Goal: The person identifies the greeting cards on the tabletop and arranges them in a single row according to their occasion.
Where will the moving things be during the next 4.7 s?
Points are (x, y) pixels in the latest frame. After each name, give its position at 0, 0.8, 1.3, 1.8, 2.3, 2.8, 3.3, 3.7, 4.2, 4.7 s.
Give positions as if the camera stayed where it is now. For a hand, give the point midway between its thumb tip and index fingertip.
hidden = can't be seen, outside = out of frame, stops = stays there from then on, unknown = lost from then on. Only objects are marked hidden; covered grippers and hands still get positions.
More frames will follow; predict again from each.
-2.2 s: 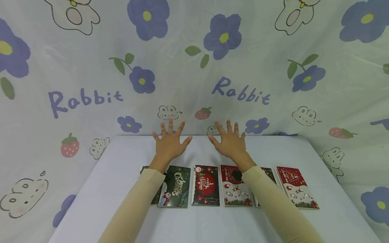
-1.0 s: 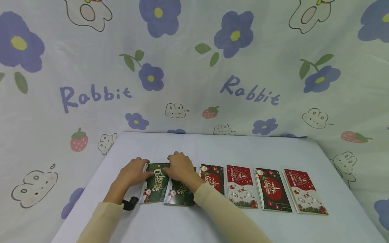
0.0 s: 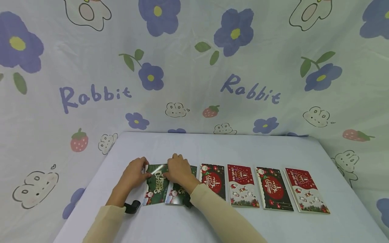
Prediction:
green Christmas card: (157, 184) (157, 183) (156, 183) (155, 183) (154, 182) (154, 180) (152, 178) (151, 176) (154, 173) (158, 158)
left hand: (142, 172) (142, 169) (143, 170) (141, 170) (138, 168) (137, 180) (135, 176) (135, 174) (137, 172) (141, 158)
right hand: (159, 173) (159, 173) (159, 171) (157, 170) (156, 167) (156, 165) (153, 167) (151, 173) (154, 172) (158, 159)

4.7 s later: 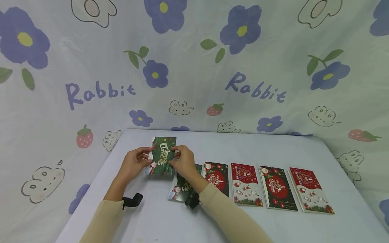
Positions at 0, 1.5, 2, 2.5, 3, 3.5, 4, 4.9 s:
green Christmas card: (162, 156) (172, 144) stops
left hand: (145, 156) (155, 147) (156, 147) (156, 148) (157, 148) (157, 148) (158, 147) (172, 152)
right hand: (162, 156) (171, 147) (171, 149) (171, 153) (171, 153) (171, 152) (170, 149) (178, 146)

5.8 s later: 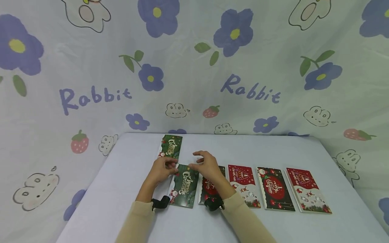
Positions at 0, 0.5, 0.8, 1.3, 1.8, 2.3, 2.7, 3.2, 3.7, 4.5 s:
green Christmas card: (184, 185) (185, 186) (186, 184) (186, 177) (185, 173) (192, 164) (194, 162) (189, 157) (187, 157) (190, 155)
left hand: (171, 167) (172, 169) (172, 166) (168, 161) (167, 157) (176, 159) (179, 162) (175, 158) (172, 157) (174, 155)
right hand: (184, 160) (185, 159) (186, 158) (187, 160) (186, 159) (196, 151) (199, 150) (193, 152) (190, 157) (192, 156)

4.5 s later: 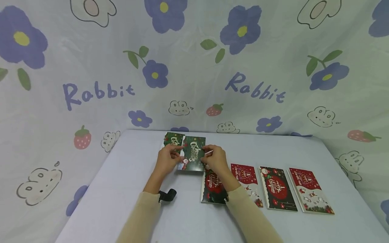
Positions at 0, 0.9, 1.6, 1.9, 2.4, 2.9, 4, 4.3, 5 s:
left hand: (177, 153) (180, 147) (180, 148) (180, 148) (180, 148) (180, 149) (190, 148) (198, 157) (202, 164)
right hand: (195, 154) (194, 147) (193, 149) (194, 149) (193, 151) (194, 150) (198, 146) (206, 150) (214, 158)

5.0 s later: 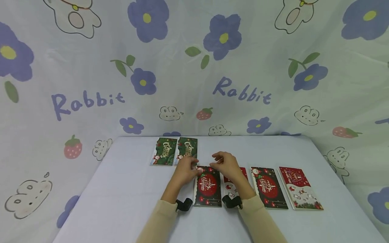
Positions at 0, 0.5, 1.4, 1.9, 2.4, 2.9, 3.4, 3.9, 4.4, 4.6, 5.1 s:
dark Christmas card with red bauble: (208, 186) (209, 187) (207, 184) (206, 178) (211, 170) (214, 167) (208, 159) (205, 157) (205, 157) (205, 157) (206, 148)
left hand: (194, 167) (193, 172) (192, 167) (191, 161) (196, 159) (200, 166) (193, 160) (189, 158) (189, 159) (189, 159) (191, 149)
right hand: (205, 161) (207, 162) (208, 162) (207, 161) (216, 154) (220, 152) (213, 151) (207, 157) (207, 158) (208, 158) (208, 148)

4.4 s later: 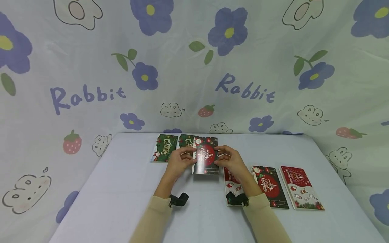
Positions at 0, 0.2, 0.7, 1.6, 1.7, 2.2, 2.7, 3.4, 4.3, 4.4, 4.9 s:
dark Christmas card with red bauble: (206, 155) (206, 155) (208, 146) (209, 148) stops
left hand: (190, 157) (190, 156) (193, 146) (195, 149) (195, 149) (195, 150) (195, 151) (195, 151) (195, 151) (195, 151) (195, 147)
right hand: (209, 156) (209, 156) (210, 146) (209, 149) (209, 149) (210, 149) (210, 149) (211, 150) (210, 151) (210, 151) (212, 147)

